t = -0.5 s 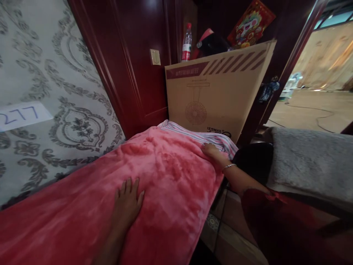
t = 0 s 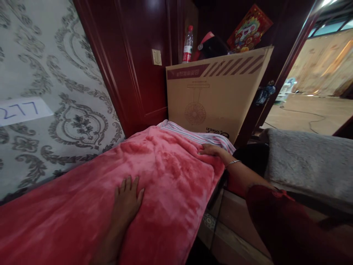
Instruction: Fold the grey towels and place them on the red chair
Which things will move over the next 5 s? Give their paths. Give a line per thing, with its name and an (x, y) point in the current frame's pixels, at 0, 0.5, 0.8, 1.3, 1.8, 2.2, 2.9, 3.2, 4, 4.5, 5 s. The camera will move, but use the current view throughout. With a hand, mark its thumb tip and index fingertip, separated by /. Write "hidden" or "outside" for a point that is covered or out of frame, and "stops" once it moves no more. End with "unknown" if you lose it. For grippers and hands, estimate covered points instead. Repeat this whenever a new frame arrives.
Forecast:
pink fleece blanket: (132, 193) (133, 192) (132, 193) (132, 191) (131, 191) (132, 191) (132, 192) (132, 192) (134, 187) (136, 181) (138, 178)
left hand: (140, 189)/(136, 178) (139, 190)/(136, 178) (139, 189)/(137, 178) (139, 189)/(136, 178) (139, 190)/(136, 178) (139, 190)/(136, 179) (139, 189)/(136, 178) (140, 189)/(137, 178) (138, 193)/(136, 182) (138, 199)/(137, 185) (134, 204)/(134, 189)
right hand: (200, 152)/(201, 151) (211, 148)/(210, 147) (198, 150)/(197, 147) (206, 150)/(207, 149) (198, 142)/(200, 142) (205, 145)/(207, 145) (189, 153)/(191, 156) (212, 142)/(209, 142) (181, 134)/(182, 133) (171, 135)/(171, 135) (157, 147)/(158, 149)

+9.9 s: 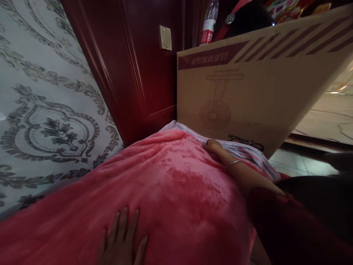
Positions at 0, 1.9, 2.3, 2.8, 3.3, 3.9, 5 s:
pink fleece blanket: (141, 205) (142, 217) (142, 220) (141, 217) (141, 219) outside outside
left hand: (138, 238)/(134, 213) (141, 230)/(136, 207) (142, 229)/(136, 206) (141, 230)/(136, 206) (142, 230)/(136, 206) (147, 235)/(139, 210) outside
right hand: (202, 146)/(205, 147) (240, 152)/(240, 150) (253, 147)/(252, 146) (240, 163)/(238, 157) (235, 164)/(233, 157) (207, 185)/(205, 172) (172, 203)/(168, 186)

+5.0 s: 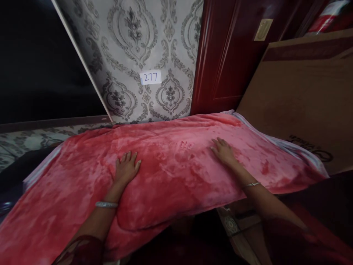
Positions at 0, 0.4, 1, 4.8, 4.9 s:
left hand: (139, 160)/(136, 153) (139, 163)/(136, 156) (139, 164)/(136, 156) (41, 170)/(46, 164) (44, 170)/(47, 165)
right hand: (212, 146)/(212, 140) (198, 149)/(198, 144) stops

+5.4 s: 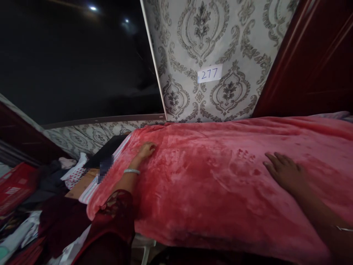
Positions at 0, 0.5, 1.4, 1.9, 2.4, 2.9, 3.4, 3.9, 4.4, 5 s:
pink fleece blanket: (204, 180) (201, 179) (201, 175) (202, 177) (203, 177) (205, 175) (205, 170) (208, 173) (215, 184) (218, 186)
left hand: (153, 149)/(156, 148) (152, 144)/(154, 145) (146, 138)/(148, 138) (145, 139)/(147, 138) (150, 140)/(150, 142) (151, 142)/(150, 147) (151, 142)/(150, 149) (147, 143)/(147, 149) (153, 180)/(148, 181) (138, 191)/(139, 189)
right hand: (268, 162)/(266, 155) (266, 160)/(265, 152) (235, 152)/(235, 142) (218, 153)/(217, 146) (229, 147)/(225, 149) (226, 149)/(227, 157) (232, 147)/(235, 157) (246, 155)/(247, 162) (265, 200)/(265, 199) (286, 209)/(274, 201)

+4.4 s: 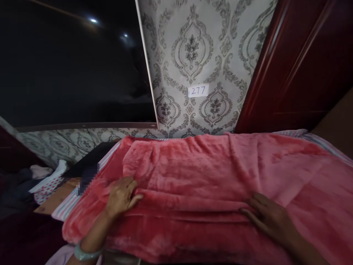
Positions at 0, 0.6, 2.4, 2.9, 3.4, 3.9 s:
left hand: (141, 190)/(135, 191) (124, 202)/(125, 200) unknown
right hand: (246, 208)/(245, 207) (264, 216)/(254, 209) (251, 134)/(258, 136) (236, 137)/(239, 140) unknown

